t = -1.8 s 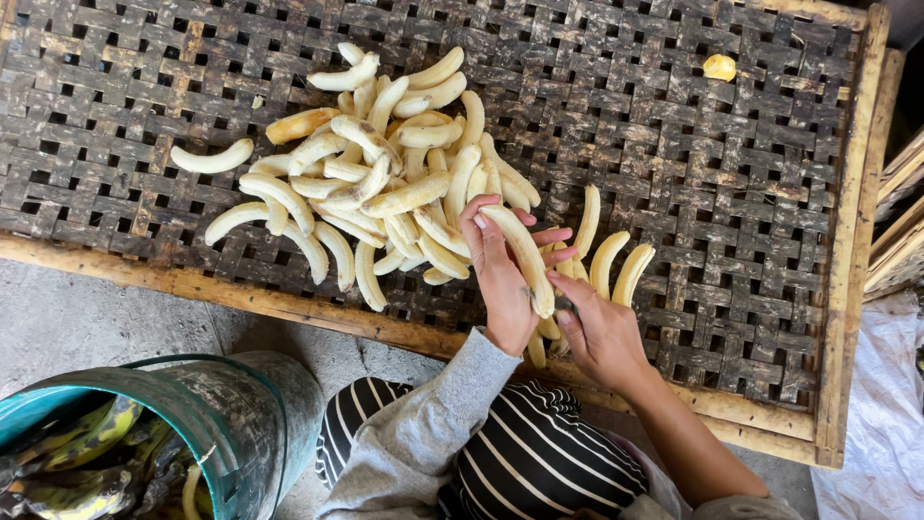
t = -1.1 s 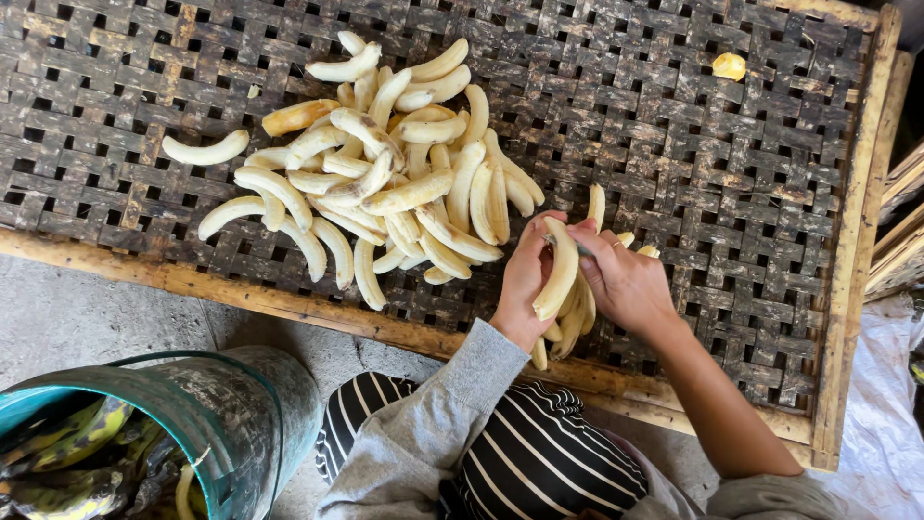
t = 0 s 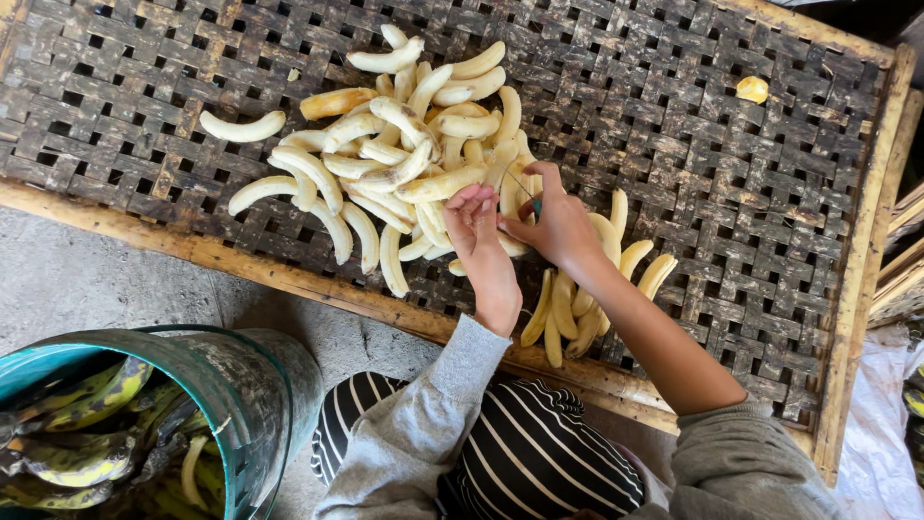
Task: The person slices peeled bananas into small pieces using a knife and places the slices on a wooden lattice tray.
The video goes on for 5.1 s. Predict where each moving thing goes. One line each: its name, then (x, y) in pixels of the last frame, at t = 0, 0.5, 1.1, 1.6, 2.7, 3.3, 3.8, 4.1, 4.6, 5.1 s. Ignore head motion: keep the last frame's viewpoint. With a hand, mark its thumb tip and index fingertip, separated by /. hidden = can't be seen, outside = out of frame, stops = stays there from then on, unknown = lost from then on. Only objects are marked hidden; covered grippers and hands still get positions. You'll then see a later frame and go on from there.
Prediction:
small knife with teal handle: (530, 199) (588, 238) (570, 312) (564, 306) (620, 228) (537, 165) (568, 176) (605, 184) (596, 267) (565, 300)
peeled banana: (510, 202) (548, 234) (537, 242) (542, 245) (605, 262) hidden hidden hidden hidden hidden
peeled banana: (535, 189) (535, 189) (535, 189) (535, 189) (535, 189) (519, 201) (541, 188) (560, 192) (538, 209) (527, 215)
left hand: (489, 205)/(477, 189) (503, 200)/(534, 174) (472, 211)/(502, 197) (484, 207)/(506, 212) (566, 230)/(599, 218) (464, 197)/(456, 172) (549, 199)/(541, 170) (558, 206)/(549, 172) (502, 195)/(500, 167) (493, 204)/(492, 181)
right hand: (505, 225)/(532, 174) (573, 228)/(540, 237) (573, 321)/(570, 281) (569, 314)/(567, 276) (628, 239)/(637, 220) (512, 195)/(528, 158) (551, 198)/(561, 172) (556, 199)/(577, 176) (593, 277)/(598, 228) (578, 313)/(574, 270)

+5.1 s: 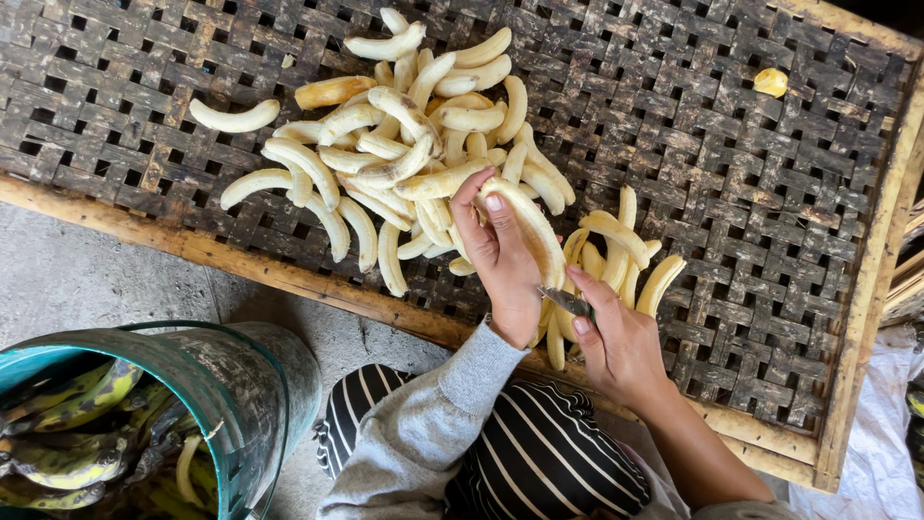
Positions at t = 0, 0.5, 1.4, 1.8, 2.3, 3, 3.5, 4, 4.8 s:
small knife with teal handle: (567, 300) (563, 276) (643, 226) (725, 225) (641, 296) (596, 319) (602, 309) (610, 287) (636, 227)
peeled banana: (536, 231) (557, 248) (616, 267) (610, 273) (635, 243) (576, 256) (579, 261) (584, 258) (610, 264)
left hand: (495, 201)/(494, 175) (513, 207)/(531, 188) (595, 236)/(613, 222) (575, 224)/(583, 216) (597, 215)/(573, 176) (560, 215)/(588, 217) (564, 220)/(587, 210) (568, 219)/(585, 201) (590, 238)/(607, 218)
right hand: (580, 314)/(578, 270) (588, 294)/(588, 253) (644, 238)/(658, 204) (714, 240)/(750, 213) (600, 305)/(612, 270) (610, 327)/(600, 291) (607, 319)/(598, 277) (611, 293)/(601, 255) (634, 236)/(647, 194)

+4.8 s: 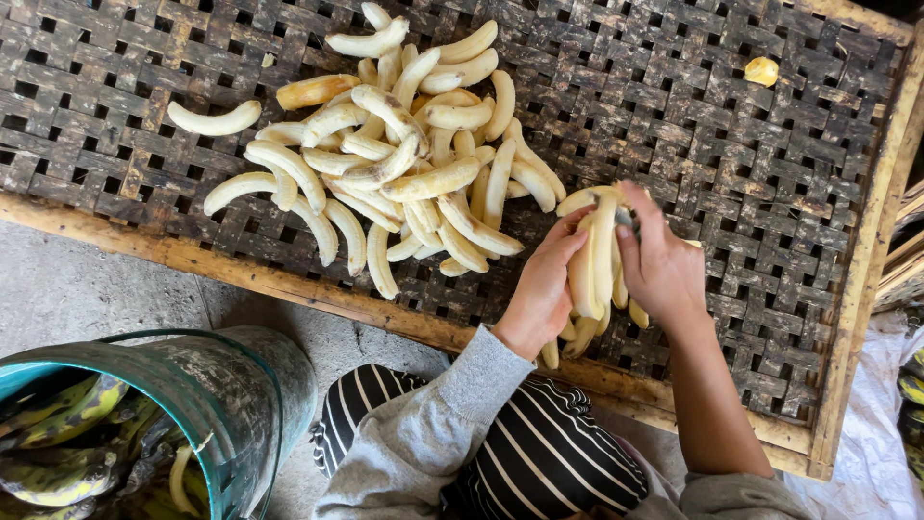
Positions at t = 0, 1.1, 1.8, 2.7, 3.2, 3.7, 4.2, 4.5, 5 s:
small knife with teal handle: (625, 218) (578, 318) (616, 274) (483, 230) (601, 224) (584, 290) (558, 315) (561, 304) (576, 278)
peeled banana: (593, 260) (549, 242) (590, 273) hidden hidden hidden hidden hidden hidden
peeled banana: (481, 231) (481, 231) (481, 231) (477, 234) (555, 209) (505, 226) (511, 239) (521, 242) (550, 253)
left hand: (579, 230)/(596, 209) (507, 204)/(522, 176) (563, 221)/(587, 210) (393, 188)/(367, 167) (485, 173)/(488, 143) (472, 178)/(470, 138) (453, 191)/(475, 174) (464, 192)/(486, 176) (505, 200)/(531, 183)
right hand: (624, 227)/(635, 184) (584, 331)/(582, 290) (615, 281)/(619, 246) (475, 253)/(498, 223) (600, 195)/(546, 220) (573, 297)/(574, 253) (565, 329)/(559, 285) (566, 318)/(566, 279) (578, 291)/(576, 250)

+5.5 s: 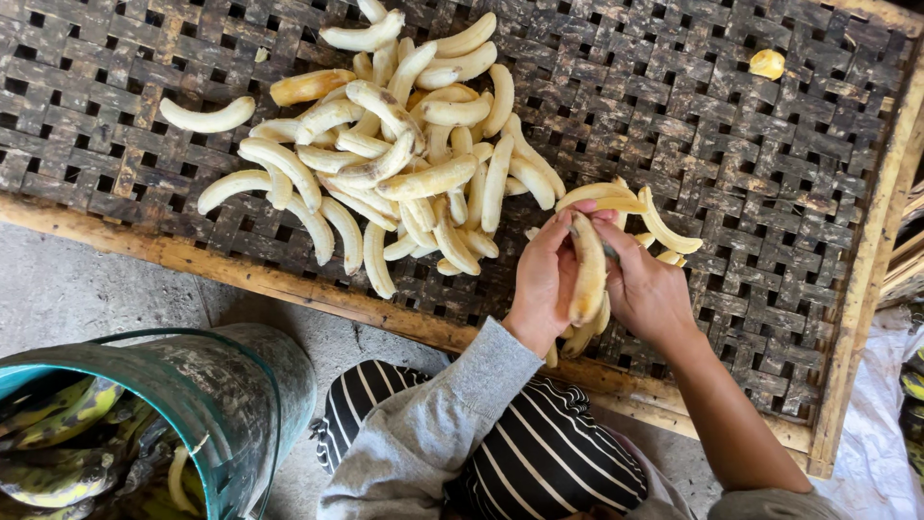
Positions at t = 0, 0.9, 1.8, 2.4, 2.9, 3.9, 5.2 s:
small knife with teal handle: (609, 253) (525, 163) (574, 265) (544, 305) (553, 297) (565, 265) (550, 147)
peeled banana: (533, 182) (523, 167) (482, 238) (478, 247) (498, 248) (520, 257) hidden
peeled banana: (536, 157) (536, 157) (536, 157) (536, 157) (536, 157) (536, 157) (514, 148)
left hand: (563, 212)/(591, 207) (482, 203)/(470, 183) (437, 206)/(436, 172) (434, 210)/(439, 185) (461, 203)/(474, 181) (500, 200)/(513, 185) (502, 203)/(513, 185)
right hand: (605, 258)/(607, 223) (540, 187)/(552, 166) (590, 295)/(574, 251) (558, 317)/(545, 279) (554, 307)/(549, 267) (567, 274)/(556, 234) (537, 178)/(562, 153)

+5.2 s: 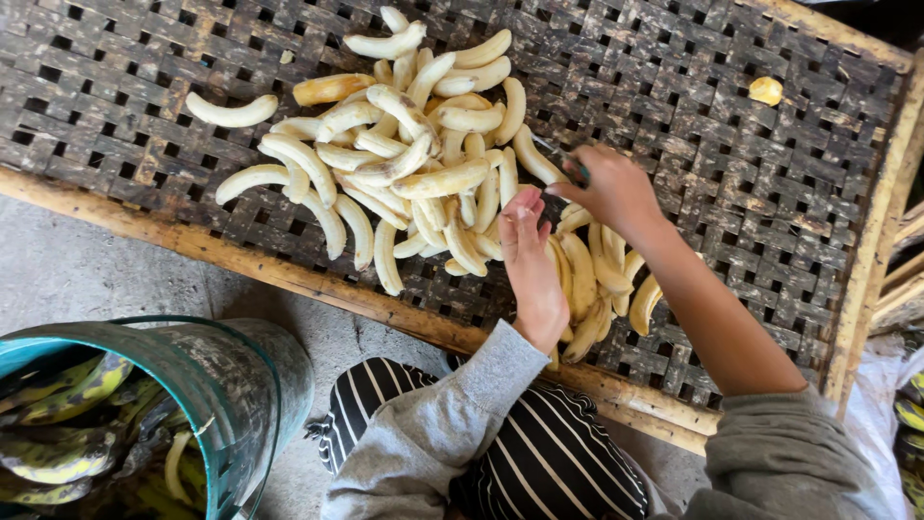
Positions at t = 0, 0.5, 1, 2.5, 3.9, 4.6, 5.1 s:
small knife with teal handle: (567, 162) (611, 171) (593, 309) (587, 283) hidden (594, 251) (556, 305)
peeled banana: (537, 159) (556, 172) (516, 243) (565, 283) hidden hidden hidden
peeled banana: (508, 176) (508, 176) (508, 176) (508, 176) (512, 201) (514, 234) (504, 239)
left hand: (522, 212)/(532, 195) (533, 201)/(522, 188) (454, 199)/(468, 158) (515, 211)/(545, 226) (491, 200)/(472, 172) (468, 200)/(471, 168) (453, 199)/(469, 186)
right hand: (555, 190)/(579, 167) (582, 189)/(576, 188) (591, 322)/(583, 276) (583, 288)/(578, 251) (509, 212)/(531, 164) (558, 259)/(564, 221) (567, 322)/(559, 281)

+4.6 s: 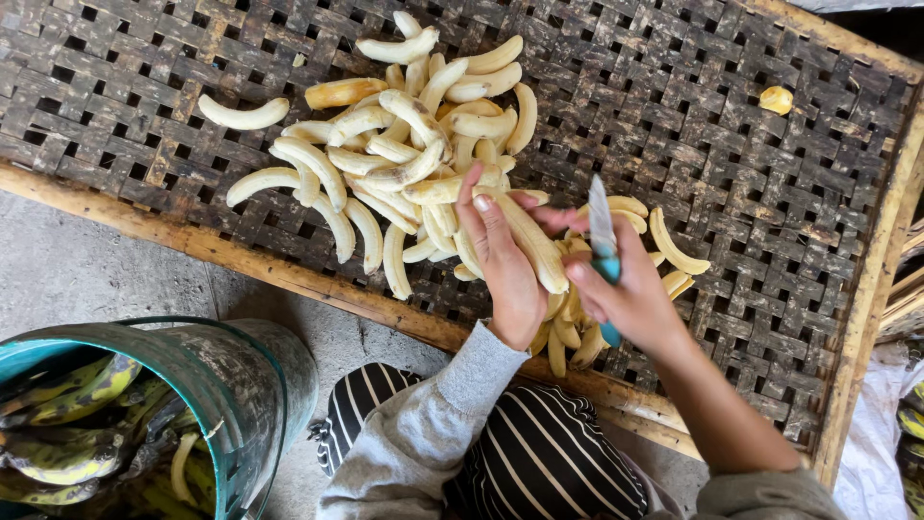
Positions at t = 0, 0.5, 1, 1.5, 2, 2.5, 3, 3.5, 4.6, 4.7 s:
small knife with teal handle: (605, 257) (565, 311) (574, 305) (585, 282) (604, 257) (678, 207) (661, 208) (591, 312) (576, 338) (576, 334)
peeled banana: (530, 240) (521, 244) (541, 259) (565, 273) (590, 279) (641, 288) (626, 274) stops
bruised peeled banana: (439, 189) (439, 189) (439, 189) (439, 189) (439, 189) (439, 189) (463, 175) (534, 250) (549, 263) (554, 266)
left hand: (480, 203)/(482, 171) (464, 202)/(481, 189) (488, 204)/(509, 204) (518, 219)/(537, 215) (556, 231)/(579, 227) (629, 224)/(621, 200) (469, 183)/(483, 143) (479, 209)/(497, 186) (497, 205)/(520, 195) (499, 207)/(522, 199)
right hand: (568, 264)/(574, 226) (576, 327)/(569, 286) (572, 317)/(572, 275) (584, 291)/(580, 252) (601, 265)/(596, 229) (688, 227)/(704, 197) (660, 225)/(695, 186) (599, 321)/(579, 278) (595, 349)/(590, 300) (592, 347)/(590, 298)

